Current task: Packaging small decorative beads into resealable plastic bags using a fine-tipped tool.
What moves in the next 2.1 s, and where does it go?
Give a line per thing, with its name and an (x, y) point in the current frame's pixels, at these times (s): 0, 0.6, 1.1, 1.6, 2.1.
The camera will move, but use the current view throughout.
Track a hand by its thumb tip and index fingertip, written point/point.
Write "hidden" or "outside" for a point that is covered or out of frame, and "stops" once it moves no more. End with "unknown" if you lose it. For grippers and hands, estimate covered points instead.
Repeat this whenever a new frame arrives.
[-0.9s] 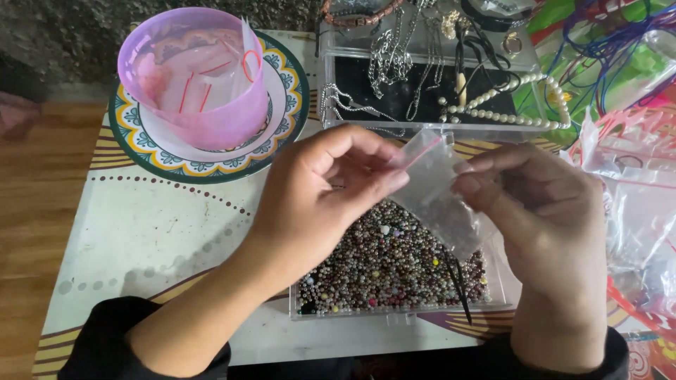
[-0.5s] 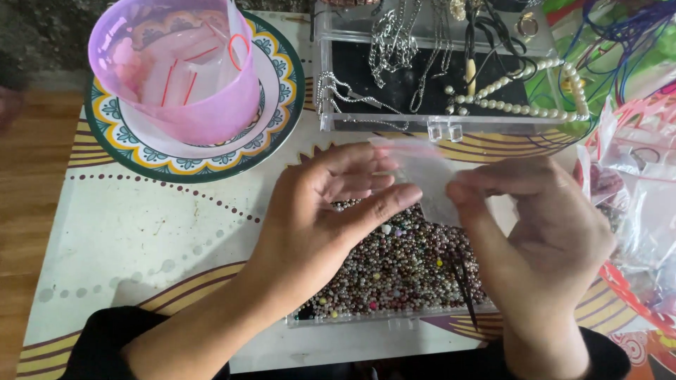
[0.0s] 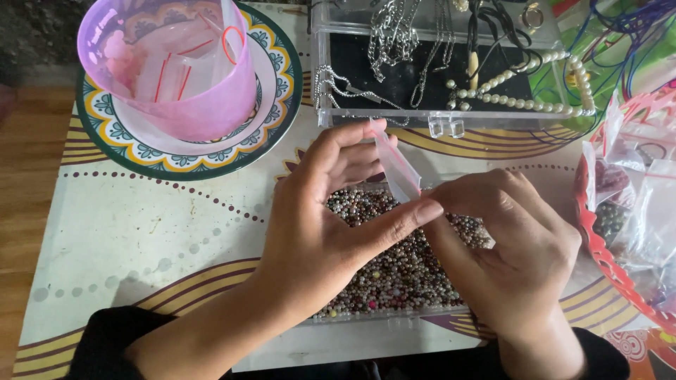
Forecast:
small clear zip bag with red seal: (399, 169) (379, 188) (414, 208) (409, 217) (381, 214)
left hand: (430, 224)/(380, 128) (411, 213)/(392, 142) (416, 211)/(429, 163) (417, 223)/(430, 182) (421, 224)/(403, 183)
right hand: (432, 209)/(439, 202) (451, 202)/(461, 186) (434, 230)/(423, 210) (422, 239)/(413, 212) (446, 209)/(433, 201)

